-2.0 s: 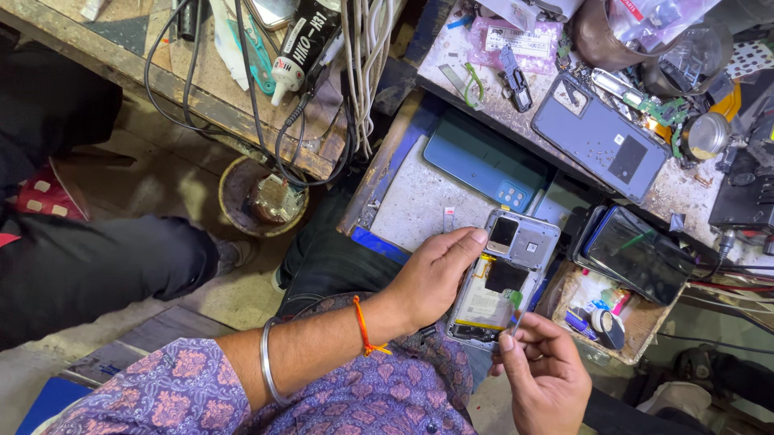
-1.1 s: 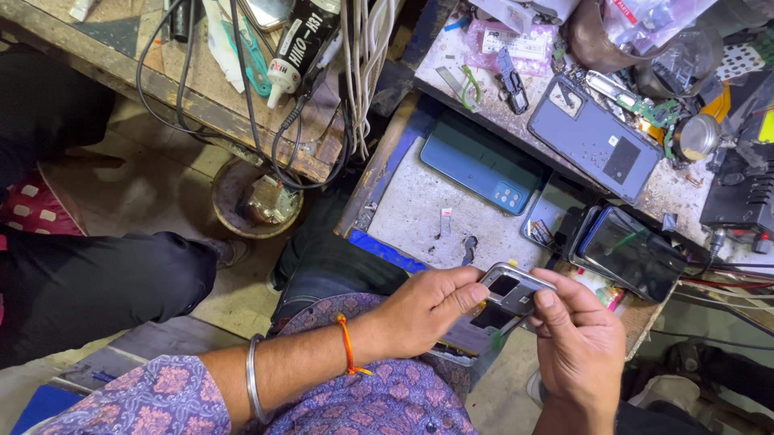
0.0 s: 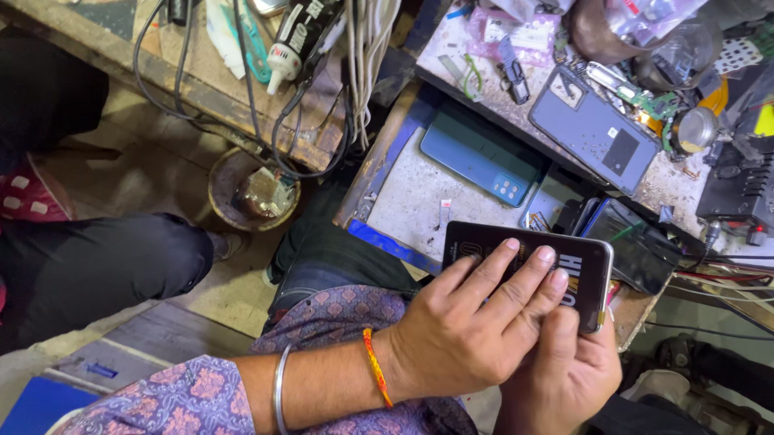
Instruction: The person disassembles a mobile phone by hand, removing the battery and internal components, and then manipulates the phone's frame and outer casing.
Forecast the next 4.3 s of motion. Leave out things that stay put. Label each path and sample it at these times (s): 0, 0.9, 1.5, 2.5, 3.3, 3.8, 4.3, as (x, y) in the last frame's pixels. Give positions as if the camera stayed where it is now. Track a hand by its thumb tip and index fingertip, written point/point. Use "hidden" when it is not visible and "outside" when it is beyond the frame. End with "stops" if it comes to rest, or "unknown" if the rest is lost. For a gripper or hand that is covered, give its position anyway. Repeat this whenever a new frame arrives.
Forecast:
backless smartphone with HIKO screen: (528, 275) (501, 301) (508, 295) (472, 296) (450, 293) (414, 281) (427, 300)
clear plastic film: hidden hidden hidden (535, 319) (436, 315) hidden hidden
left hand: (537, 320)/(557, 273) (513, 282)/(522, 267) (512, 286)/(526, 270) (497, 277)/(507, 260) (460, 275)/(468, 256) (420, 263)/(425, 244) (439, 287)/(444, 269)
right hand: (567, 307)/(562, 278) (539, 306)/(531, 280) (535, 302)/(536, 277) (531, 353)/(559, 318) (553, 298)/(542, 273) outside (730, 89)/(713, 97)

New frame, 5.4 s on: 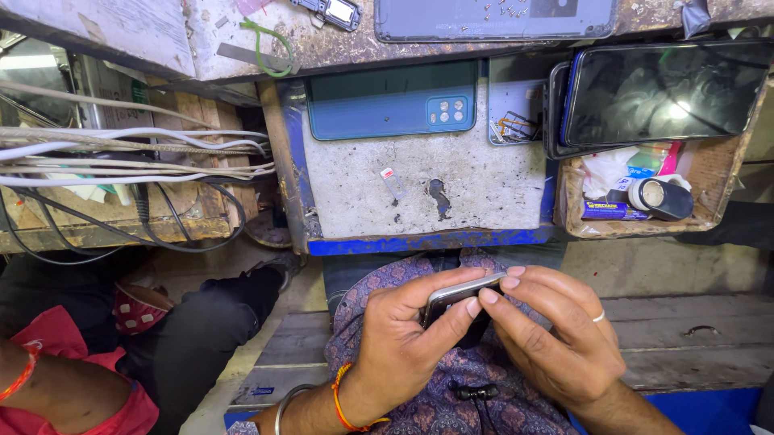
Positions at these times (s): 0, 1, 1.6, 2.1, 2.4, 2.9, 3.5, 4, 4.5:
backless smartphone with HIKO screen: (462, 309) (461, 313) (485, 320) stops
left hand: (474, 305)/(479, 272) (474, 312)/(479, 282) (503, 308)/(507, 286) (498, 297)/(502, 284) (500, 298)/(504, 285) (498, 297)/(502, 284) (499, 298)/(503, 287) (496, 294)/(496, 281) (495, 293)/(496, 279)
right hand: (493, 303)/(491, 293) (495, 314)/(492, 301) (534, 308)/(530, 289) (521, 300)/(521, 283) (522, 300)/(526, 285) (518, 299)/(522, 282) (527, 292)/(520, 277) (520, 294)/(519, 276) (516, 293)/(519, 276)

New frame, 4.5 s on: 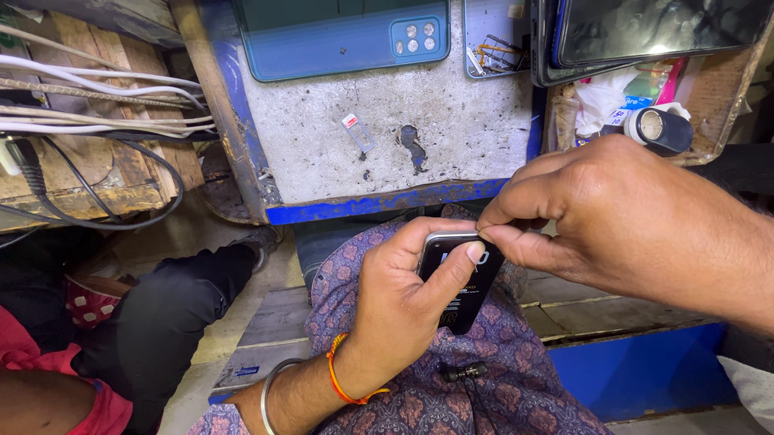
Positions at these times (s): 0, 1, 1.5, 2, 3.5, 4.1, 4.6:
backless smartphone with HIKO screen: (461, 282) (458, 278) (471, 284) (471, 293) (481, 285) (481, 271) (483, 264)
left hand: (475, 253)/(475, 237) (470, 252)/(469, 230) (476, 255)/(474, 231) (465, 251)/(474, 210) (477, 265)/(486, 228) (486, 271)/(491, 244) (482, 263)/(489, 231)
right hand: (498, 251)/(501, 232) (507, 236)/(504, 217) (526, 249)/(519, 217) (524, 237)/(520, 207) (536, 251)/(537, 223) (535, 260)/(533, 234) (533, 252)/(530, 227)

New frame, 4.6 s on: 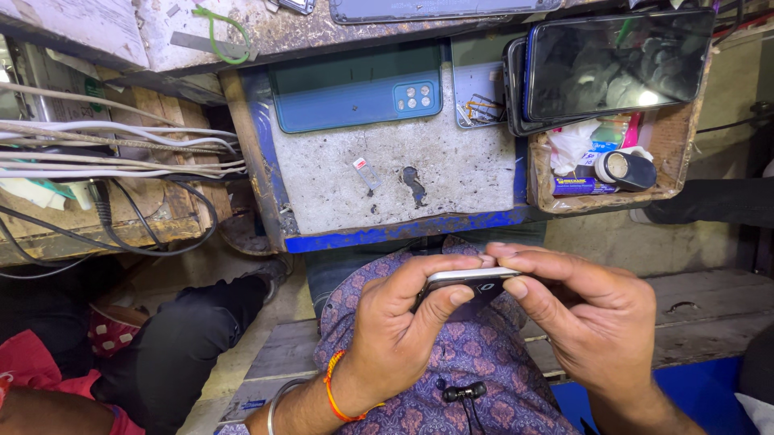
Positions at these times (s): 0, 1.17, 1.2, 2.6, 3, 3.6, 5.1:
backless smartphone with HIKO screen: (468, 291) (474, 284) (475, 286) (473, 293) (477, 293) (479, 303) (470, 308)
left hand: (465, 290)/(471, 261) (474, 295)/(466, 261) (474, 296)/(467, 264) (471, 298)/(474, 278) (455, 289)/(476, 272) (472, 290)/(474, 252) (461, 285)/(465, 258)
right hand: (515, 281)/(510, 257) (516, 288)/(522, 261) (517, 288)/(522, 262) (507, 298)/(513, 275) (512, 294)/(517, 270) (521, 288)/(527, 257) (500, 294)/(500, 255)

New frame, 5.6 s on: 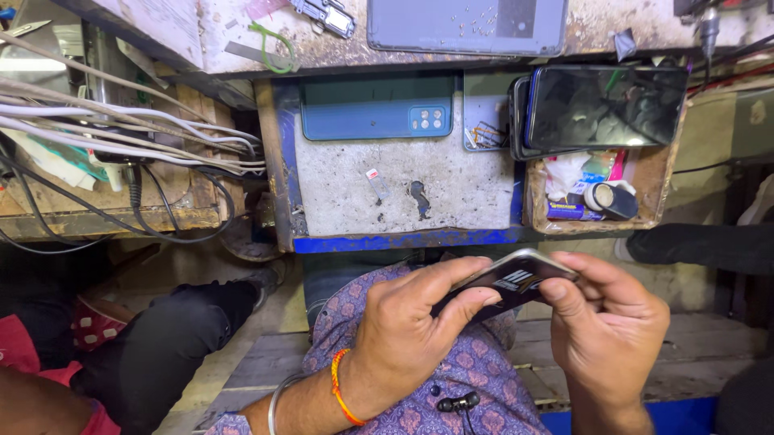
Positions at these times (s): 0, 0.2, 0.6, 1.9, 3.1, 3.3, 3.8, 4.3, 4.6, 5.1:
backless smartphone with HIKO screen: (505, 285) (514, 279) (497, 283) (460, 278) (441, 271) (440, 249) (469, 245) (462, 248) (466, 244) (468, 237)
left hand: (493, 298)/(480, 261) (487, 300)/(478, 262) (476, 304)/(475, 273) (465, 312)/(474, 272) (443, 315)/(432, 294) (450, 316)/(458, 290) (475, 277)/(472, 245) (477, 274)/(470, 239) (465, 262)/(465, 226) (463, 255)/(462, 220)
right hand: (546, 285)/(556, 262) (566, 281)/(577, 259) (553, 280)/(562, 259) (488, 302)/(504, 284) (476, 272)/(482, 255) (466, 265)/(453, 253) (483, 263)/(488, 227) (504, 262)/(504, 239) (513, 249)/(510, 231) (513, 240)/(511, 225)

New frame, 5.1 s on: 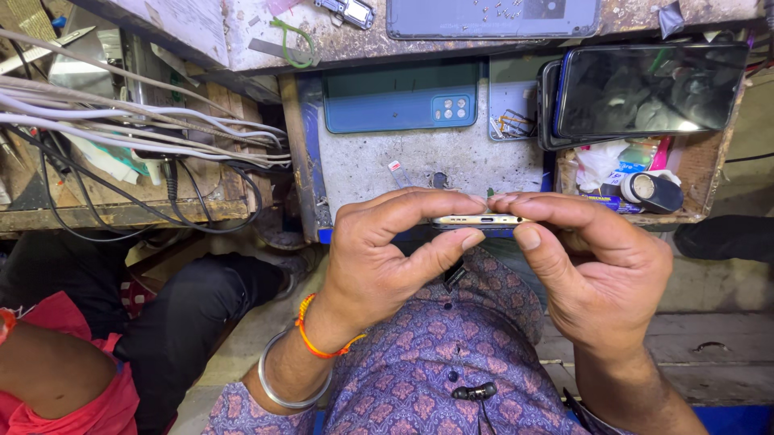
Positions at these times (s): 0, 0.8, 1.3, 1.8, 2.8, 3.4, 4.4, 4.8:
backless smartphone with HIKO screen: (478, 222) (490, 252) (490, 239) (532, 222) (453, 304) (455, 307) (463, 310) (462, 311)
left hand: (471, 239)/(471, 205) (483, 238)/(450, 159) (491, 257)/(463, 174) (496, 250)/(441, 167) (472, 298)/(480, 256) (475, 304)/(475, 261) (463, 291)/(462, 257) (467, 293)/(471, 266)
right hand: (525, 227)/(523, 212) (556, 212)/(562, 194) (512, 252)/(530, 187) (546, 243)/(545, 221) (495, 275)/(507, 242) (478, 277)/(492, 254) (491, 291)/(494, 250) (538, 252)/(542, 226)

